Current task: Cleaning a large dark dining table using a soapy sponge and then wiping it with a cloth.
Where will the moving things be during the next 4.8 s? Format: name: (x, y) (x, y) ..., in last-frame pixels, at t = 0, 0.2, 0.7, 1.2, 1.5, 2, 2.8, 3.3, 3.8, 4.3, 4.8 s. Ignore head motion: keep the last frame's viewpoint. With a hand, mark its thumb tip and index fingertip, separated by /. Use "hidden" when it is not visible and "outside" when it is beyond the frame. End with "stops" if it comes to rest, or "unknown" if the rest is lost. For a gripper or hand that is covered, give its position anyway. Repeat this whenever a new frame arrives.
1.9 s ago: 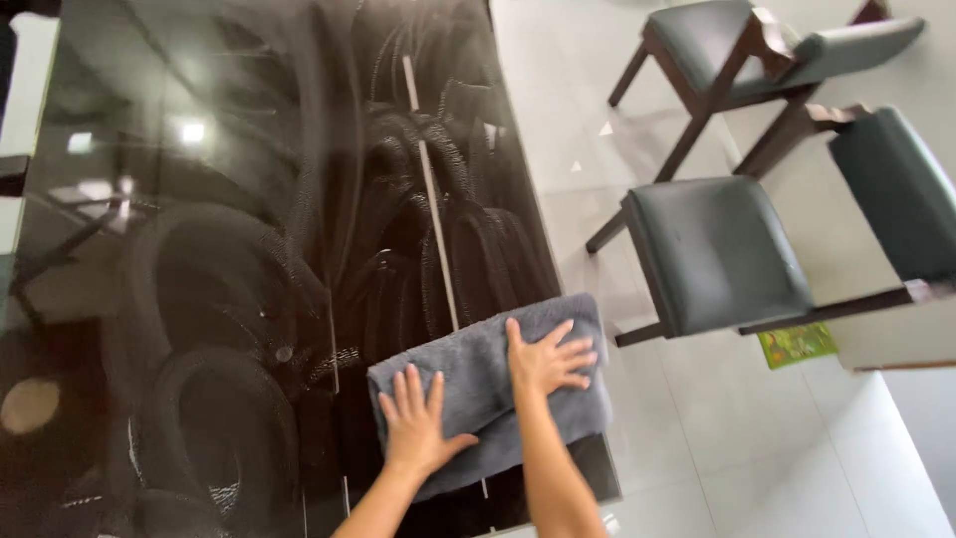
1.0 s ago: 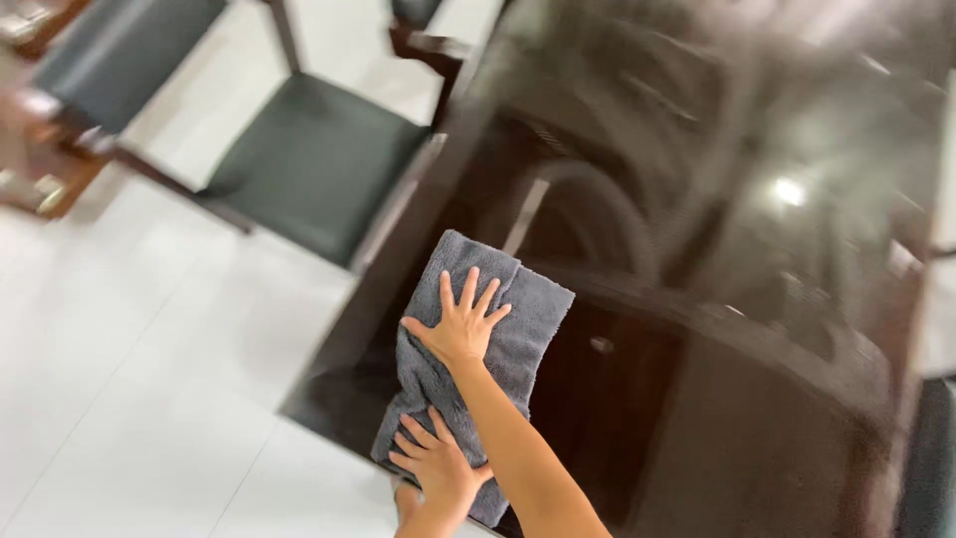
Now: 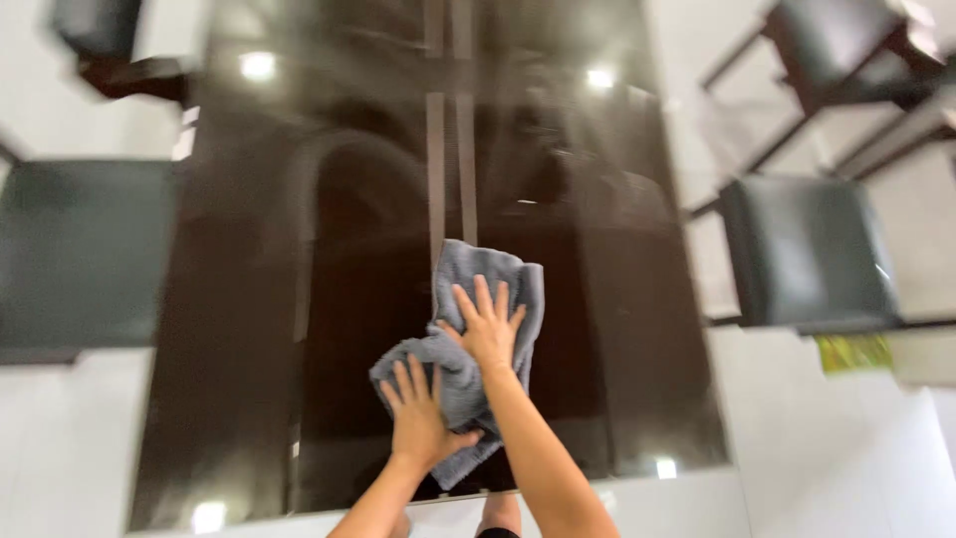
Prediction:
gray cloth: (466, 359) (566, 370) (657, 408) (400, 342) (270, 379) (285, 319) (606, 310) (649, 387) (647, 313) (642, 238) (629, 134)
left hand: (477, 442)/(430, 366) (567, 458)/(542, 372) (628, 471)/(629, 396) (416, 424)/(353, 374) (328, 446)/(251, 420) (341, 373)/(259, 347) (583, 382)/(581, 315) (643, 402)/(578, 355) (659, 314)/(603, 275) (650, 233)/(591, 213) (633, 131)/(581, 105)
right hand: (439, 325)/(457, 287) (551, 325)/(575, 295) (672, 372)/(707, 372) (353, 306)/(376, 270) (205, 373)/(189, 332) (253, 290)/(244, 247) (628, 261)/(664, 244) (657, 361)/(711, 350) (660, 274)/(707, 257) (641, 194)/(677, 166) (628, 93)/(660, 67)

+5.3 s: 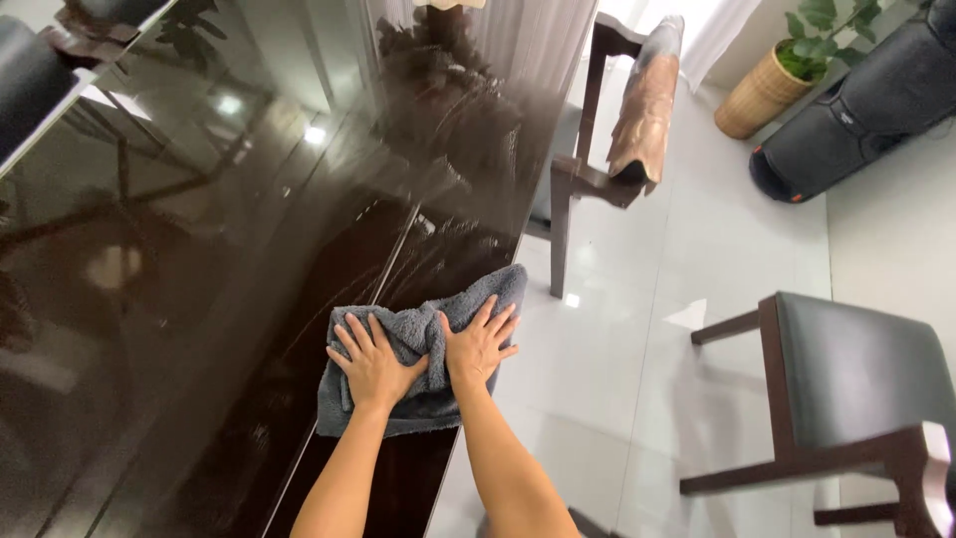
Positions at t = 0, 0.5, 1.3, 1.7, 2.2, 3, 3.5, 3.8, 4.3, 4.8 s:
gray cloth: (418, 359) (457, 253) (495, 119) (517, 75) (537, 26) (515, 42) (483, 64) (450, 89) (420, 154) (371, 273)
left hand: (427, 361)/(365, 315) (460, 253)/(400, 214) (492, 115)/(438, 89) (508, 67)/(468, 53) (536, 31)/(521, 6) (529, 49)/(508, 34) (513, 101)/(484, 95) (486, 126)/(452, 117) (470, 182)/(429, 184) (441, 284)/(397, 303)
right hand: (438, 315)/(496, 296) (472, 216)/(523, 203) (519, 82)/(565, 78) (536, 34)/(579, 36) outside (483, 21)/(476, 13) (436, 46)/(419, 24) (394, 69)/(374, 47) (346, 153)/(315, 136) (289, 310)/(245, 305)

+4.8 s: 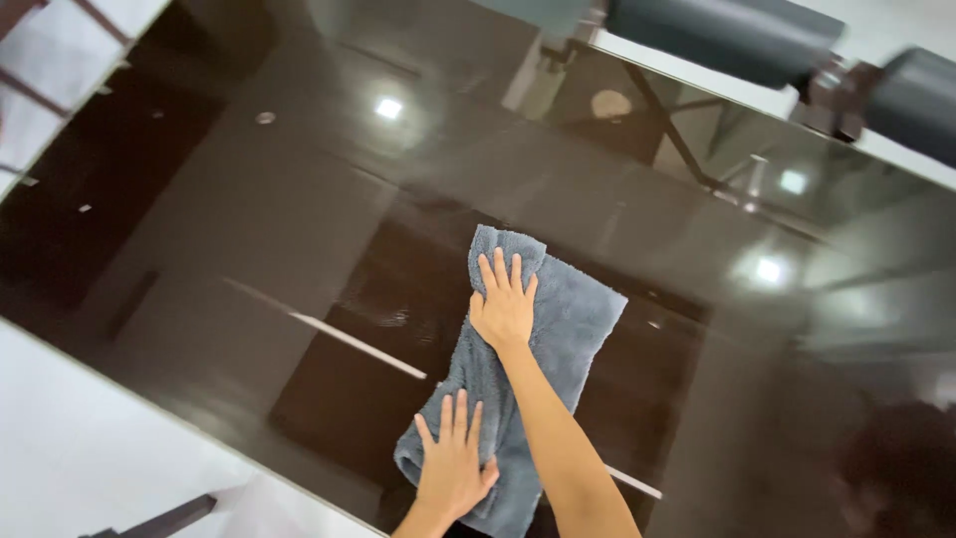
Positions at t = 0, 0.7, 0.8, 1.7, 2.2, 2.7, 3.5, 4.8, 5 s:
gray cloth: (511, 377) (400, 347) (389, 337) (497, 331) (669, 465) (693, 473) (589, 371) (699, 509) outside
left hand: (494, 460)/(475, 404) (367, 355)/(321, 369) (347, 316)/(297, 336) (555, 302)/(551, 250) (722, 445)/(706, 373) (640, 401)/(646, 356) (520, 364)/(520, 342) (641, 410)/(636, 393) (581, 392)/(579, 378)
right hand: (477, 294)/(483, 255) (416, 294)/(421, 253) (406, 297)/(420, 254) (498, 369)/(543, 348) (738, 510)/(775, 497) outside (536, 356)/(590, 314) (666, 526)/(693, 481) outside

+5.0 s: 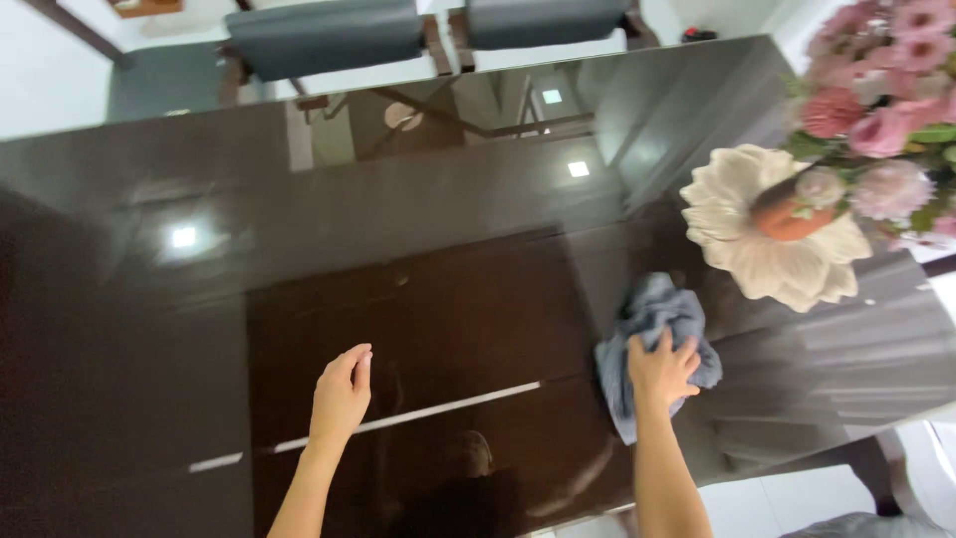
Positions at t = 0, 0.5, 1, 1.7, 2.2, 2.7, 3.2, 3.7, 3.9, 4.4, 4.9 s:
gray cloth: (657, 356) (377, 467) (518, 312) (569, 301) (204, 531) (285, 425) outside outside outside outside outside
left hand: (366, 355)/(367, 346) (299, 394)/(303, 383) (302, 384)/(304, 374) (251, 401)/(254, 391) (73, 528)/(80, 513) outside outside outside outside outside outside
right hand: (615, 341)/(646, 323) (372, 500)/(359, 453) (486, 309)/(521, 290) (536, 293)/(565, 277) outside/(167, 525) (251, 427)/(276, 394) outside outside outside outside outside

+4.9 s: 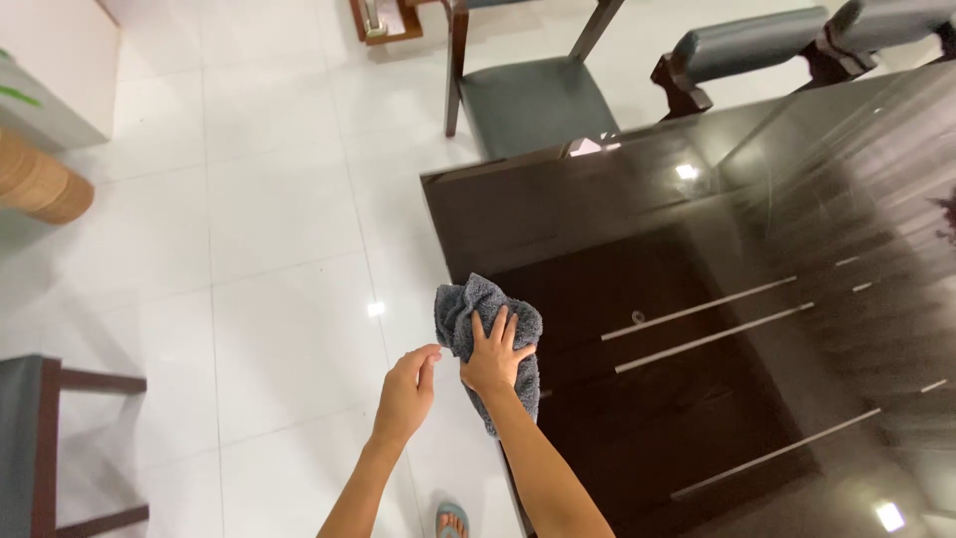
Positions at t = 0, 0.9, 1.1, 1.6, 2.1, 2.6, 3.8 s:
gray cloth: (490, 347) (469, 197) (487, 184) (534, 159) (587, 154) (659, 181) (750, 136)
left hand: (431, 356)/(436, 347) (418, 138)/(426, 138) (456, 114)/(463, 116) (541, 62)/(551, 64) (621, 51)/(631, 57) (685, 94)/(694, 100) (861, 134)/(866, 145)
right hand: (464, 363)/(477, 311) (436, 186)/(473, 170) (462, 160)/(500, 159) (525, 124)/(560, 142) (592, 127)/(619, 152) (673, 157)/(694, 194) (739, 120)/(768, 127)

